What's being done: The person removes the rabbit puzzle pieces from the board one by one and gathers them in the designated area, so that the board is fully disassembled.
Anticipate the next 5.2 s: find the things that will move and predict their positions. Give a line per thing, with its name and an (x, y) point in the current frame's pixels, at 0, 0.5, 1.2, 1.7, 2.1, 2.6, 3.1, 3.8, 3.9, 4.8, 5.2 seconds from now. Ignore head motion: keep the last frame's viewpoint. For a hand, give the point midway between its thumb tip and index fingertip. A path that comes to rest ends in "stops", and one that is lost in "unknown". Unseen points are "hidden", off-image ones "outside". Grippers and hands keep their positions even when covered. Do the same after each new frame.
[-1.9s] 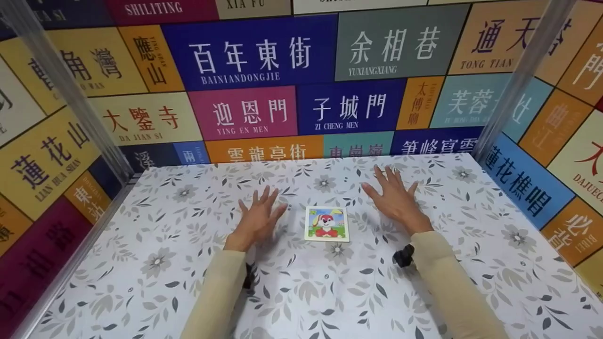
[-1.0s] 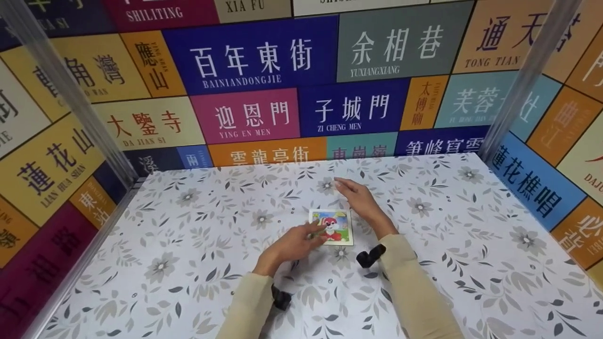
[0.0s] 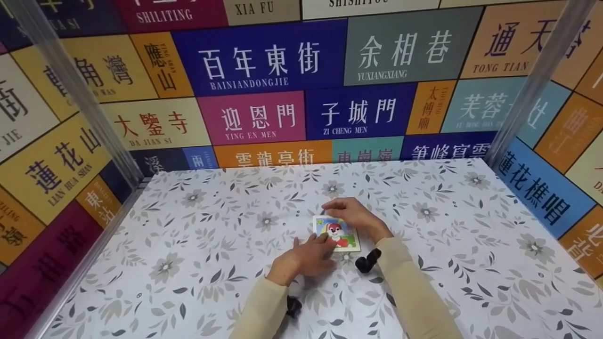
blue and green corner puzzle piece: (322, 222) (322, 222) (322, 222) (322, 222) (325, 221) (325, 221) (325, 220) (329, 214) (334, 209) (369, 219) (369, 219)
right hand: (331, 204) (332, 215) (334, 213) (334, 212) (334, 212) (333, 210) (334, 211) (336, 206) (342, 201) (371, 201) (344, 205)

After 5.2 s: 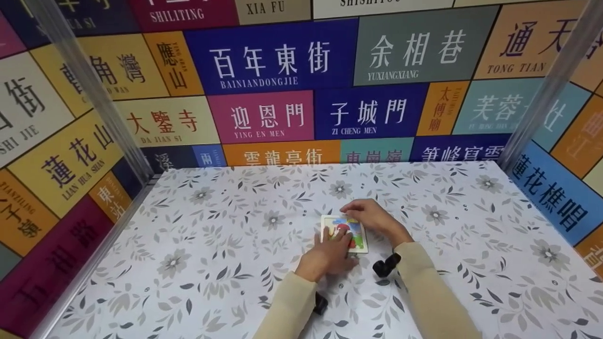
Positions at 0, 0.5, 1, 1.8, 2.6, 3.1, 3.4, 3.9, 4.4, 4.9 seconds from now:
blue and red edge puzzle piece: (342, 223) (342, 223) (341, 225) (341, 225) (370, 208) (390, 218) stops
right hand: (351, 206) (350, 209) (348, 212) (349, 212) (380, 200) (399, 209) (400, 210) (394, 201) (367, 207) (360, 215)

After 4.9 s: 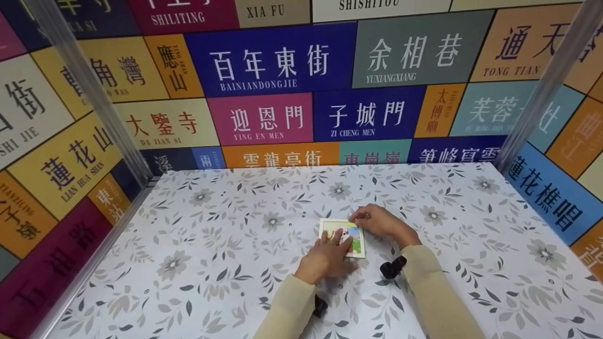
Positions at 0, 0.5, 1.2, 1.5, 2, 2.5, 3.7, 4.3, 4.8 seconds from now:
blue and yellow corner puzzle piece: (353, 229) (354, 231) (353, 231) (351, 230) (352, 231) (376, 213) (410, 222) stops
right hand: (359, 216) (358, 221) (361, 222) (358, 223) (360, 225) (381, 203) (397, 196) (344, 211) (340, 220)

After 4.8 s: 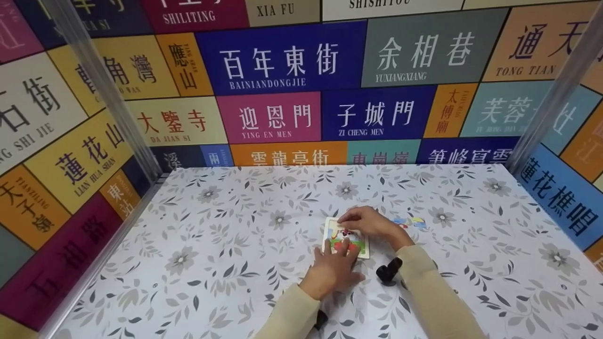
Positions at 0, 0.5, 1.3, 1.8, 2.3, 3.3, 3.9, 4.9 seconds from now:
blue, green and yellow edge puzzle piece: (334, 234) (334, 234) (335, 234) (335, 234) (336, 232) (342, 217) (387, 230) (387, 232)
right hand: (346, 219) (347, 222) (348, 224) (349, 224) (345, 224) (355, 212) (397, 223) (376, 210)

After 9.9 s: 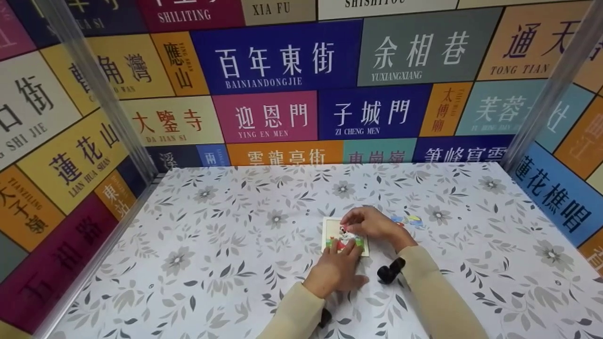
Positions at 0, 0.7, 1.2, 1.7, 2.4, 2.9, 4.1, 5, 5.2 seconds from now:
white rabbit face puzzle piece: (346, 233) (345, 233) (345, 233) (354, 224) (401, 231) (399, 232) (399, 232) hidden hidden
left hand: (371, 258) (371, 259) (371, 258) (371, 258) (371, 259) (371, 259) (363, 257) (359, 257) (357, 258)
right hand: (351, 222) (348, 222) (349, 222) (359, 210) (403, 219) (403, 220) (371, 212) (361, 230) (359, 230)

